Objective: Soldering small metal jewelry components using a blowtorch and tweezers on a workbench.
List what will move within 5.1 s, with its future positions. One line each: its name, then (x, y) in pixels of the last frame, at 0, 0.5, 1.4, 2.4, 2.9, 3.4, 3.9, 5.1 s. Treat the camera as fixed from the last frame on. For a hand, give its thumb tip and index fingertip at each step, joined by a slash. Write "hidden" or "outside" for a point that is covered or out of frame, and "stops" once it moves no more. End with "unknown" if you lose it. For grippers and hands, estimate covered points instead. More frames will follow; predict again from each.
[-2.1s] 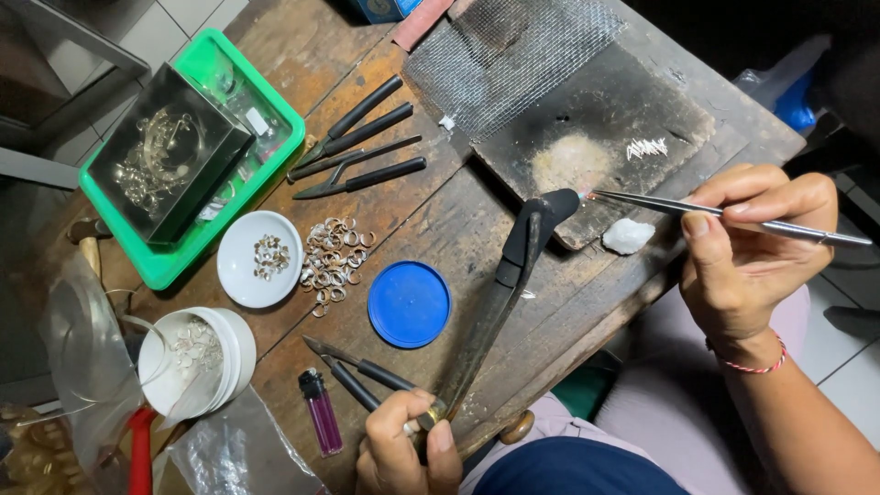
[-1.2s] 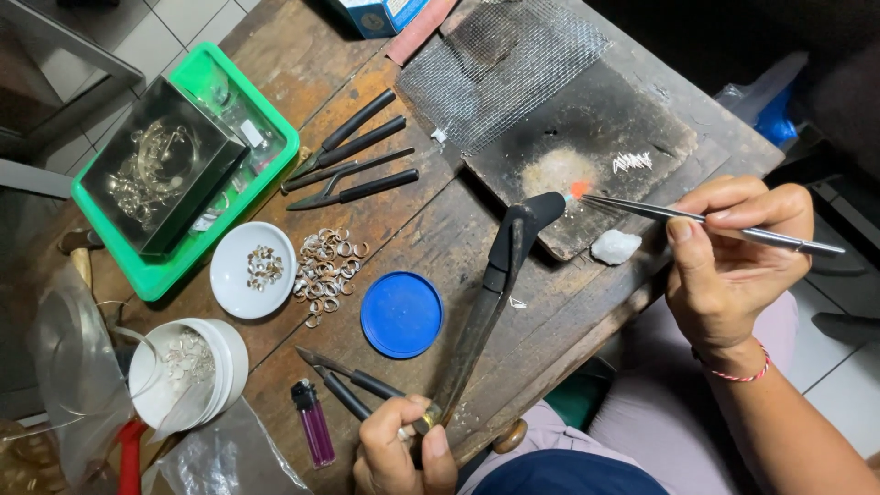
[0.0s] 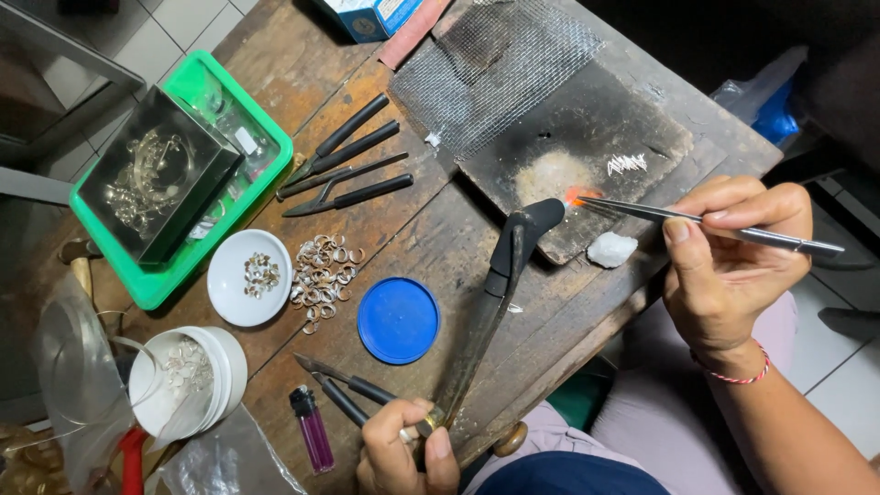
black gas blowtorch: (491, 309) (496, 306) (430, 291) (458, 299) (486, 302) (493, 300) stops
long steel tweezers: (712, 223) (713, 223) (765, 174) (714, 279) (624, 325) (623, 323) (619, 318) (606, 346)
tiny silver wire piece: (576, 198) (578, 197) (607, 167) hidden hidden hidden hidden hidden
left hand: (435, 432)/(418, 409) (440, 430)/(423, 408) (406, 443)/(379, 426) (409, 450)/(394, 420) (427, 455)/(402, 425) (433, 456)/(404, 418) stops
right hand: (676, 215)/(723, 225) (679, 213)/(724, 223) (710, 158)/(787, 158) (678, 276)/(729, 276) (594, 326)/(626, 324) (590, 323)/(624, 323) (581, 307)/(616, 315) (567, 329)/(596, 338)

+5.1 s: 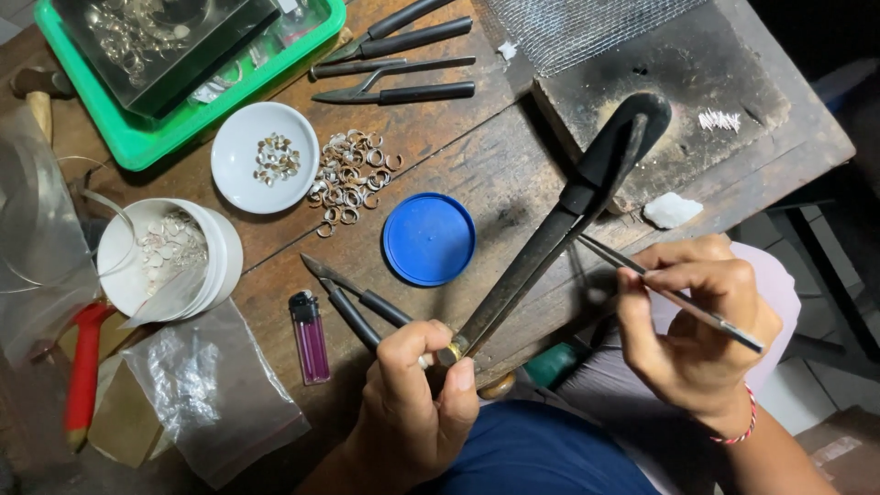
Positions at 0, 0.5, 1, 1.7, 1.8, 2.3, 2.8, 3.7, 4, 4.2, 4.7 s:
black gas blowtorch: (560, 227) (543, 226) (515, 213) (491, 210) (501, 212) (520, 226) (533, 227) (512, 229) (508, 229) (507, 227) (494, 237)
long steel tweezers: (671, 293) (796, 278) (815, 201) outside (840, 191) (782, 212) (782, 203) (831, 209) (818, 213) (817, 213) (838, 194)
tiny silver wire piece: hidden (627, 196) (671, 149) (747, 98) (702, 121) (664, 141) (657, 140) (685, 189) (672, 196) (672, 197) (683, 155)
left hand: (462, 374)/(438, 334) (457, 374)/(434, 331) (452, 354)/(431, 328) (440, 345)/(420, 331) (444, 344)/(423, 333) (452, 353)/(434, 332) (461, 358)/(442, 333) (448, 354)/(425, 335) (442, 353)/(419, 336) (441, 354)/(418, 336) (417, 367)/(398, 351)
right hand: (627, 272)/(663, 283) (730, 240)/(785, 268) (765, 178)/(813, 194) (875, 128)/outside (800, 179)/(854, 199) (752, 197)/(798, 218) (755, 189)/(799, 208) (800, 204)/(856, 210) (783, 211)/(835, 215) (783, 210)/(838, 216) (808, 183)/(862, 197)

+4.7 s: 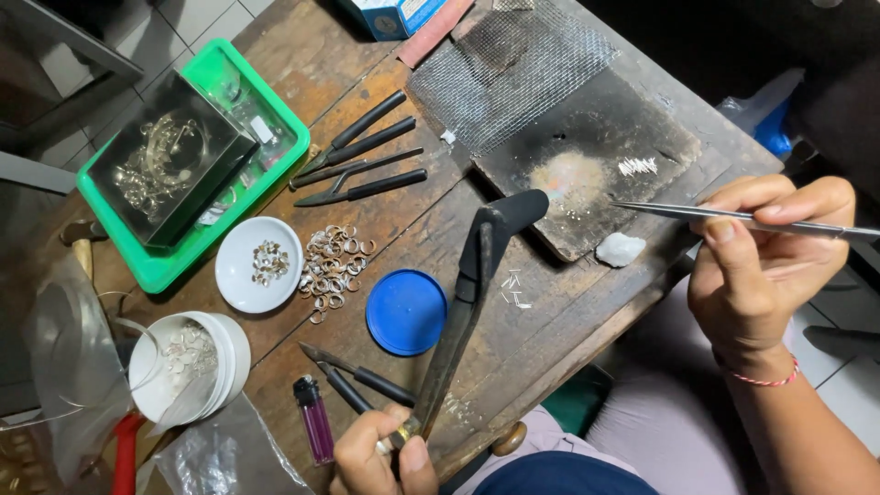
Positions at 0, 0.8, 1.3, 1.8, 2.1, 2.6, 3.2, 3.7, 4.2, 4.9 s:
black gas blowtorch: (465, 300) (505, 311) (506, 308) (508, 305) (482, 293) (464, 285) (474, 289) (486, 291) stops
long steel tweezers: (749, 220) (726, 232) (723, 232) (725, 230) (726, 229) (741, 205) (776, 177) (703, 286) (650, 307) (635, 311)
tiny silver wire piece: (610, 203) (593, 210) (592, 212) (593, 211) (596, 209) (615, 198) (620, 171) hidden hidden hidden
left hand: (407, 434)/(393, 420) (438, 430)/(430, 408) (439, 429)/(423, 405) (441, 427)/(424, 405) (428, 431)/(403, 408) (418, 430)/(392, 410) (421, 430)/(402, 410) (426, 437)/(407, 408) stops
right hand: (720, 214)/(773, 219) (697, 223)/(749, 232) (696, 223)/(744, 235) (696, 221)/(742, 234) (699, 220)/(747, 231) (719, 205)/(770, 200) (734, 158)/(813, 163) (677, 281)/(749, 287) (613, 306)/(667, 301) (600, 304)/(650, 311)

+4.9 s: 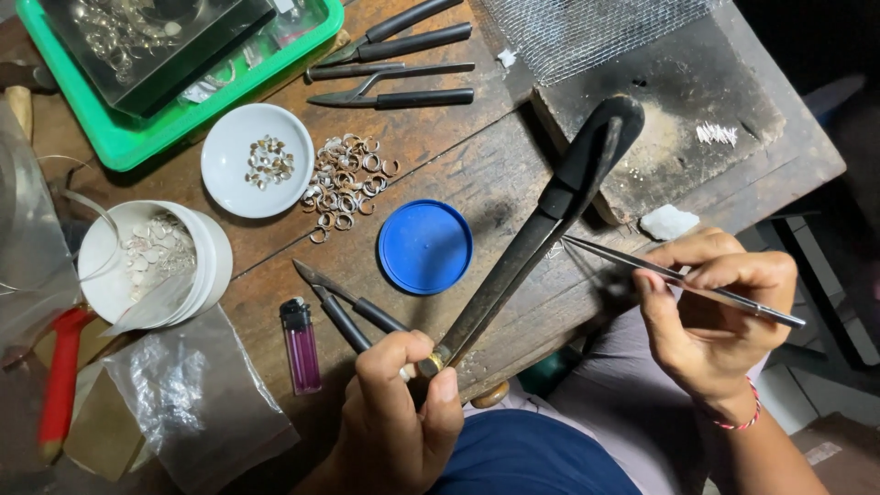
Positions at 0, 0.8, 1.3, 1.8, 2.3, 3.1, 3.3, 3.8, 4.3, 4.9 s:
black gas blowtorch: (540, 228) (521, 230) (527, 235) (526, 237) (529, 236) (474, 228) (484, 225) (489, 235) (515, 245) (520, 248)
long steel tweezers: (683, 281) (700, 256) (782, 197) (788, 194) (793, 192) (825, 208) (824, 208) (842, 197) (773, 212) (761, 211)
tiny silver wire piece: hidden (589, 229) (653, 135) (653, 137) (657, 138) (675, 199) (674, 200) (688, 156) (640, 151) (632, 153)
left hand: (445, 381)/(424, 348) (438, 375)/(419, 343) (447, 365)/(429, 341) (450, 369)/(428, 344) (451, 367)/(434, 346) (421, 360)/(391, 344) (426, 359)/(400, 345) (412, 375)/(391, 357) (422, 376)/(413, 357) (431, 375)/(421, 352)
right hand: (642, 269)/(702, 283) (649, 262)/(674, 246) (755, 183)/(811, 205) (757, 180)/(819, 200) (765, 181)/(825, 198) (787, 210)/(844, 207) (780, 211)/(844, 210) (820, 182)/(877, 197) (747, 200)/(807, 217) (732, 198)/(790, 216)

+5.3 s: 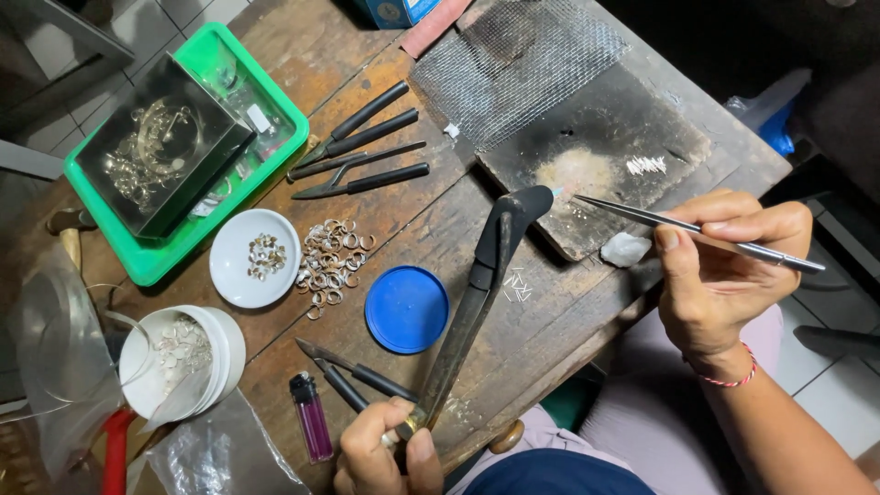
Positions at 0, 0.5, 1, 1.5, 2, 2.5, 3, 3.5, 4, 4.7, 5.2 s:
black gas blowtorch: (478, 292) (496, 297) (495, 294) (490, 292) (485, 292) (493, 292) (483, 288) (470, 282) (495, 290) (483, 286) (448, 283)
long steel tweezers: (698, 232) (700, 233) (700, 233) (700, 234) (701, 233) (702, 232) (702, 231) (702, 231) (703, 229) (702, 229) (763, 205)
tiny silver wire piece: (572, 197) (574, 197) (573, 196) (573, 196) (573, 196) (574, 195) (574, 194) (574, 195) (575, 196) (571, 193) (618, 174)
left hand: (414, 427)/(398, 410) (431, 427)/(418, 406) (431, 422)/(414, 404) (430, 421)/(415, 403) (430, 424)/(409, 401) (434, 420)/(418, 401) (432, 420)/(410, 400) (428, 419)/(403, 398) (438, 416)/(423, 398) (433, 419)/(416, 400) (414, 423)/(380, 404)
right hand: (671, 222)/(723, 234) (671, 223)/(724, 233) (671, 222)/(724, 234) (670, 223)/(724, 234) (671, 222)/(726, 232) (670, 223)/(725, 233) (671, 221)/(726, 230) (671, 220)/(726, 229) (674, 219)/(727, 230) (671, 218)/(726, 227) (732, 191)/(799, 206)

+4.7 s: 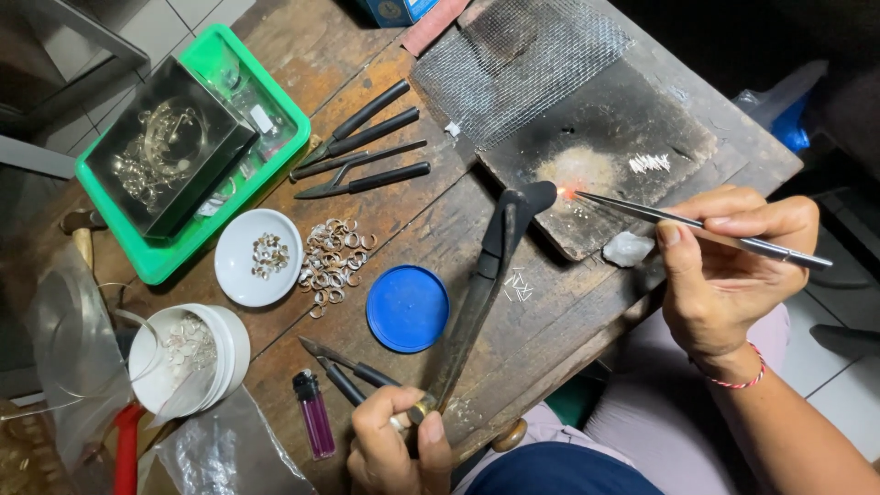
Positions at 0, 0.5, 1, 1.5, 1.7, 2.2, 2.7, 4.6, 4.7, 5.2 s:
black gas blowtorch: (483, 286) (448, 283) (457, 280) (472, 276) (481, 275) (483, 281) (483, 280) (463, 273) (468, 277) (487, 280)
long steel tweezers: (704, 228) (767, 204) (780, 176) (723, 277) (639, 321) (639, 318) (617, 328) (694, 222) (699, 225) (702, 222)
tiny silver wire piece: (571, 193) (618, 173) (627, 166) hidden hidden hidden hidden hidden hidden hidden
left hand: (431, 419)/(415, 399) (413, 422)/(379, 403) (414, 421)/(388, 403) (423, 427)/(402, 396) (427, 429)/(403, 396) (425, 430)/(405, 400) (426, 432)/(404, 401) (416, 399)/(409, 392) (422, 406)/(407, 394) (434, 423)/(418, 398)
right hand: (673, 218)/(729, 227) (735, 190)/(805, 205) (729, 162)/(817, 161) (677, 264)/(758, 270) (609, 319)/(660, 321) (604, 311)/(657, 316) (580, 319)/(628, 333) (667, 218)/(715, 234) (672, 218)/(721, 234) (679, 213)/(729, 229)

